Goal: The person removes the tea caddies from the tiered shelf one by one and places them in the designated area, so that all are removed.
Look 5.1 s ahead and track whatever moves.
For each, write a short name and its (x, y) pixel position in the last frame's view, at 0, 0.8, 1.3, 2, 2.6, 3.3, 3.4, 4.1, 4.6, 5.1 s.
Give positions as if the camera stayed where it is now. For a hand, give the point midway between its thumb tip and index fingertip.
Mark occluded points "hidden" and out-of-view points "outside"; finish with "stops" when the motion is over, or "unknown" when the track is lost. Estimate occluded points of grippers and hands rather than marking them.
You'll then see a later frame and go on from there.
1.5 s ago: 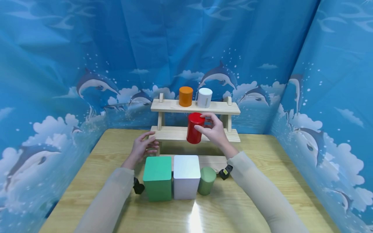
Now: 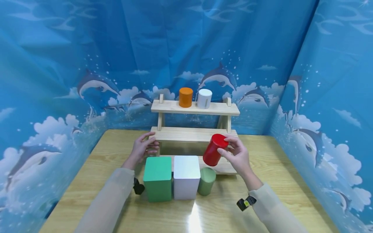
red cylindrical tea caddy: (215, 150) (233, 159) (236, 170) (227, 181) (224, 182) stops
right hand: (222, 144) (244, 155) (246, 166) (234, 177) (229, 181) (231, 180) (231, 178) (233, 170) (233, 162) (230, 153)

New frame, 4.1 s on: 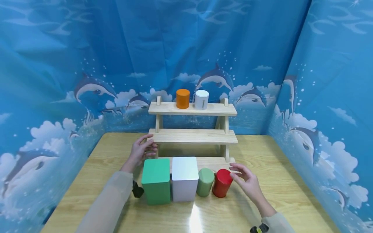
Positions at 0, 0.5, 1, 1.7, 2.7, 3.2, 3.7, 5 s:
right hand: (231, 170) (231, 162) (227, 153) (224, 137) (212, 115) (211, 105) (208, 98) (201, 97)

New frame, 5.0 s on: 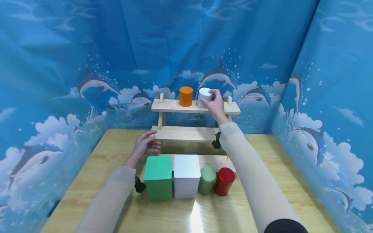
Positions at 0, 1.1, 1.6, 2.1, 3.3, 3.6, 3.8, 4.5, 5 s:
white cylindrical tea caddy: (204, 98) (205, 97) (208, 98) (214, 104) (226, 121) (229, 125) (232, 127) (240, 138) (248, 148)
right hand: (205, 95) (207, 93) (211, 94) (218, 101) (231, 118) (234, 122) (237, 126) (248, 138) (256, 149)

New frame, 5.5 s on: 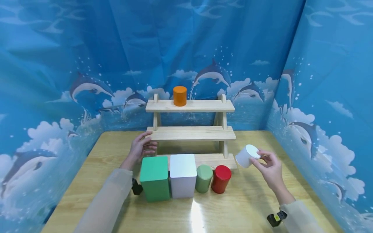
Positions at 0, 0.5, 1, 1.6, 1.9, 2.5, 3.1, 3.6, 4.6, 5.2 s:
white cylindrical tea caddy: (247, 156) (245, 168) (242, 174) (236, 181) stops
right hand: (255, 158) (251, 169) (248, 175) (241, 183) (241, 183) (243, 176) (241, 164) (235, 154) (217, 135) (205, 124)

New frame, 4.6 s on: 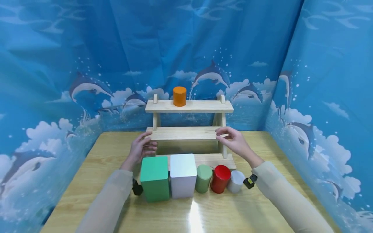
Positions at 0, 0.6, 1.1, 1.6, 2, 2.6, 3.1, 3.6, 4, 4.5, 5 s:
orange cylindrical tea caddy: (180, 96) (180, 96) (180, 96) (180, 96) (180, 96) (180, 96) (179, 96) (179, 98) (179, 99) (184, 99) (188, 104)
right hand: (217, 135) (205, 124) (196, 118) (193, 114) (189, 108) (186, 95) (181, 91) (178, 94) (179, 95) (184, 94) (189, 99)

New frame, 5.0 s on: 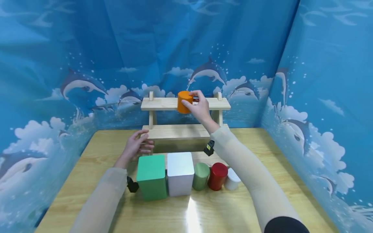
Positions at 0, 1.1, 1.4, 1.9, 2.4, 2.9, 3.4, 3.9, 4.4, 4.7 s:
orange cylindrical tea caddy: (185, 102) (192, 116) (196, 119) (203, 123) (211, 127) (223, 131) (234, 138) (241, 145) (248, 153) (252, 157)
right hand: (185, 97) (195, 112) (198, 114) (207, 119) (216, 124) (229, 129) (240, 136) (248, 143) (254, 152) (258, 156)

